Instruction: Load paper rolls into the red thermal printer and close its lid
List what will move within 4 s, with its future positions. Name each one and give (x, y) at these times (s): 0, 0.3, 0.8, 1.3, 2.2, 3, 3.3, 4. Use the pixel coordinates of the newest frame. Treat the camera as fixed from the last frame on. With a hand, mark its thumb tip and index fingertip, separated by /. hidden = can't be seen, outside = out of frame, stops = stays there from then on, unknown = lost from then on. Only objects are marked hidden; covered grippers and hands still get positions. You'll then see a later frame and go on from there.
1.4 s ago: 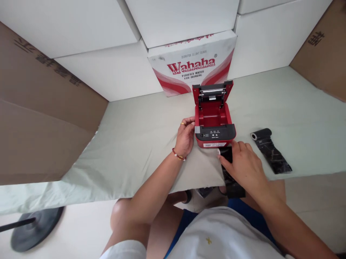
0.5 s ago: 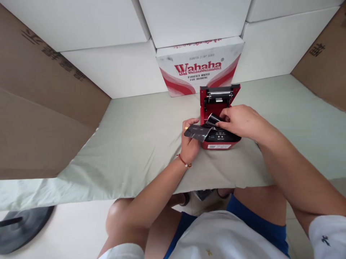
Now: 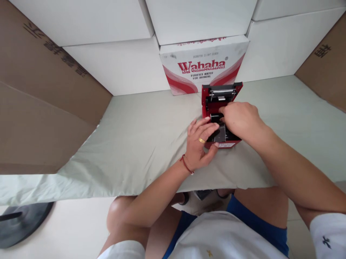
red thermal printer with black lid: (220, 119) (220, 119) (218, 114) (218, 116) (219, 121) (219, 123) (216, 125) (210, 108)
black paper roll with loose tail: (217, 125) (218, 121) (221, 125) (220, 122) (222, 132) stops
left hand: (218, 145)/(222, 126) (219, 147)/(228, 134) (225, 153)/(241, 142) (222, 148)/(231, 140) (217, 144)/(229, 139) (204, 127)/(202, 115) (198, 113)/(204, 114) (199, 105)/(196, 97)
right hand: (223, 116)/(222, 117) (222, 114)/(220, 115) (227, 111)/(218, 113) (234, 144)/(224, 136) (238, 124)/(228, 110) (247, 114)/(237, 110) (242, 106)/(234, 107) (230, 83)/(219, 82)

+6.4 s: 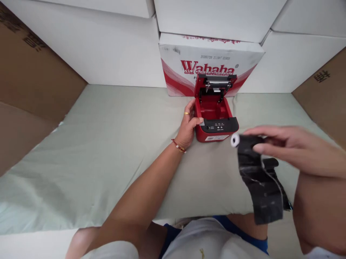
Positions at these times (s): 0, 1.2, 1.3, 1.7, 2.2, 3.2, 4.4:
red thermal printer with black lid: (215, 115) (215, 112) (212, 111) (216, 118) (215, 119) (216, 108) (218, 113)
black paper roll with loose tail: (254, 160) (229, 172) stops
black paper roll with loose tail: (274, 170) (231, 120) (226, 118) (216, 111) (211, 117) (213, 114) (224, 124)
left hand: (203, 119)/(196, 100) (201, 116)/(196, 101) (202, 116)/(196, 101) (201, 116)/(197, 100) (201, 116)/(197, 101) (218, 138)/(228, 132) (218, 137)/(229, 132)
right hand: (250, 147)/(237, 139) (243, 122)/(235, 108) unknown

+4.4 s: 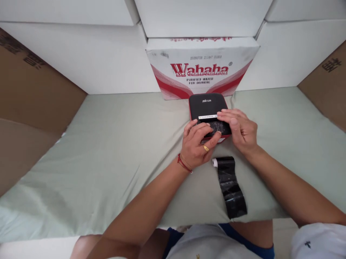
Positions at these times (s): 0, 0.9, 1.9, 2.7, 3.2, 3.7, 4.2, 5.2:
black paper roll with loose tail: (217, 127) (208, 121) (208, 121) (207, 115) (207, 109) (258, 159) (246, 172) (246, 172)
left hand: (212, 141)/(222, 135) (193, 126)/(191, 110) (193, 120)/(185, 103) (193, 116)/(190, 110) (193, 116)/(191, 111) stops
right hand: (232, 119)/(215, 118) (228, 134)/(217, 118) (226, 121)/(220, 130) (211, 113)/(207, 109) (210, 102)/(206, 102) (265, 142)/(257, 141) (227, 159)/(222, 153) (239, 157)/(224, 154)

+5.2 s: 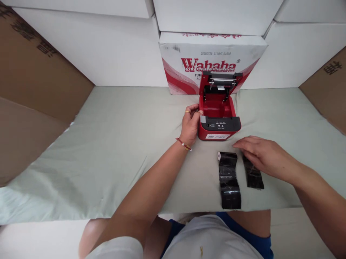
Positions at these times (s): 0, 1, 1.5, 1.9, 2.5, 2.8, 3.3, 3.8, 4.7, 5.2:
black paper roll with loose tail: (228, 170) (217, 112) (216, 110) (215, 112) (223, 121) (222, 118) (222, 118) (222, 118) (214, 113) (213, 112)
left hand: (201, 109)/(198, 107) (198, 110)/(195, 105) (219, 133)/(223, 126) (218, 133)/(223, 129) (222, 139)/(221, 123) (199, 120)/(202, 103) (203, 115)/(196, 105) (203, 118)/(192, 93) (202, 115)/(199, 100) (203, 115)/(198, 100)
right hand: (243, 150)/(228, 148) (216, 108)/(216, 106) (215, 107)/(215, 103) (246, 55)/(239, 59) (238, 113)/(225, 108) (239, 114)/(225, 108) (238, 119)/(224, 113) (231, 131)/(222, 126) (217, 109)/(214, 106) (215, 110)/(214, 106)

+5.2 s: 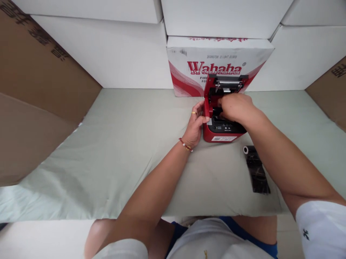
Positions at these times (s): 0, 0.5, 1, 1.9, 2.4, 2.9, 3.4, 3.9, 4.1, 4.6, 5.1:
red thermal printer with black lid: (223, 118) (225, 117) (224, 115) (225, 115) (225, 113) (227, 111) (225, 116) (227, 117) (226, 117) stops
black paper roll with loose tail: (219, 114) (222, 111) (237, 170) (217, 176) stops
black paper roll with loose tail: (256, 165) (256, 165) (256, 165) (232, 128) (223, 113) (224, 118) (226, 124) (226, 117) stops
left hand: (210, 118)/(205, 102) (210, 117)/(205, 102) (209, 116)/(205, 102) (209, 116)/(205, 102) (216, 126)/(214, 105) (226, 136)/(230, 128) (225, 137)/(230, 130) (213, 122)/(215, 105) (206, 114)/(211, 104) (209, 117)/(197, 97) (211, 119)/(196, 97)
right hand: (220, 113)/(220, 109) (221, 106)/(218, 101) (232, 162)/(226, 153) unknown

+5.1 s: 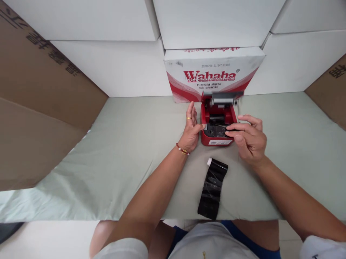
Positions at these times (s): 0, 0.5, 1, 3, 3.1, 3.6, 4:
black paper roll with loose tail: (217, 123) (219, 120) (219, 119) hidden (284, 153) (254, 195) (254, 195)
left hand: (206, 123)/(193, 102) (200, 116)/(199, 111) (202, 117)/(199, 112) (203, 116)/(199, 112) (202, 116)/(199, 112) (202, 116)/(199, 114) (201, 119)/(199, 114)
right hand: (237, 135)/(223, 137) (222, 114)/(217, 114) (225, 112)/(219, 112) unknown

